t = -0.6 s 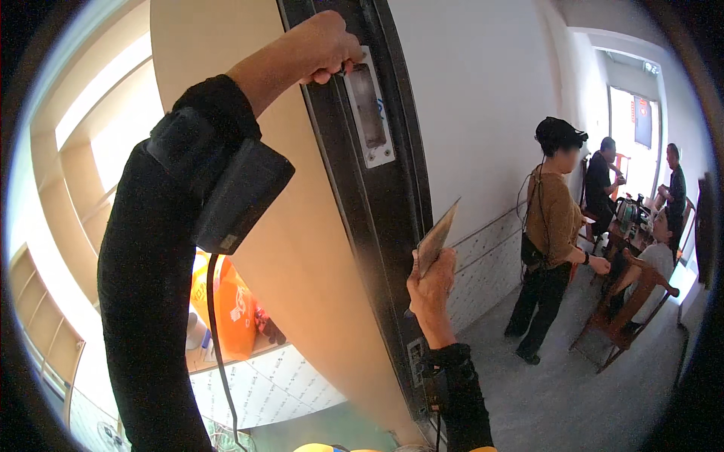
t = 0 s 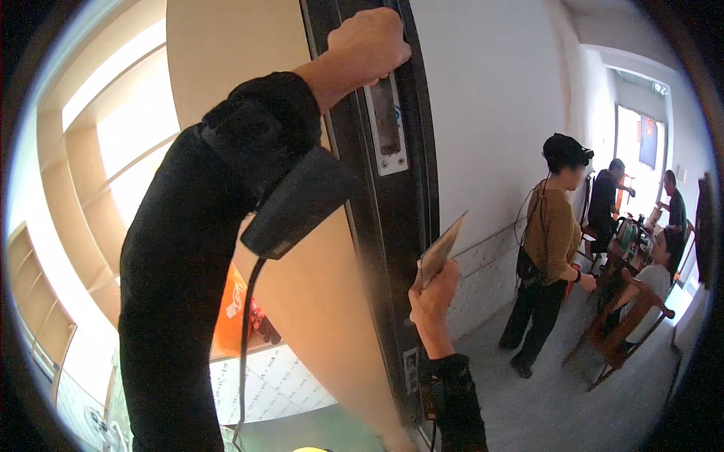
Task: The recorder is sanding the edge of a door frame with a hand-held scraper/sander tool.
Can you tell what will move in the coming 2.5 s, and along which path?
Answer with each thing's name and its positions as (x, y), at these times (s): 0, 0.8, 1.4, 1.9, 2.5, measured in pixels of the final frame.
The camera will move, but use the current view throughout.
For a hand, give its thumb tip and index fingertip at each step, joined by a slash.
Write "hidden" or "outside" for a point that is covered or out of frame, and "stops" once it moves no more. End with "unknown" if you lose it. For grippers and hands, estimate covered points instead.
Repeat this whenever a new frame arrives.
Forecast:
metal scraper with wooden handle: (433, 260) (437, 259) (476, 301) (448, 321) (433, 355)
small scrap of plastic film: (354, 95) (342, 127) (387, 299) (366, 333) hidden
left hand: (396, 49)/(376, 61) (363, 110)/(362, 100) (372, 323)/(386, 310) (362, 346)/(367, 343) (329, 369)/(335, 358)
right hand: (419, 269)/(437, 262) (419, 264)/(437, 262) (418, 299)/(434, 297) (395, 324)/(415, 317) (391, 365)/(411, 364)

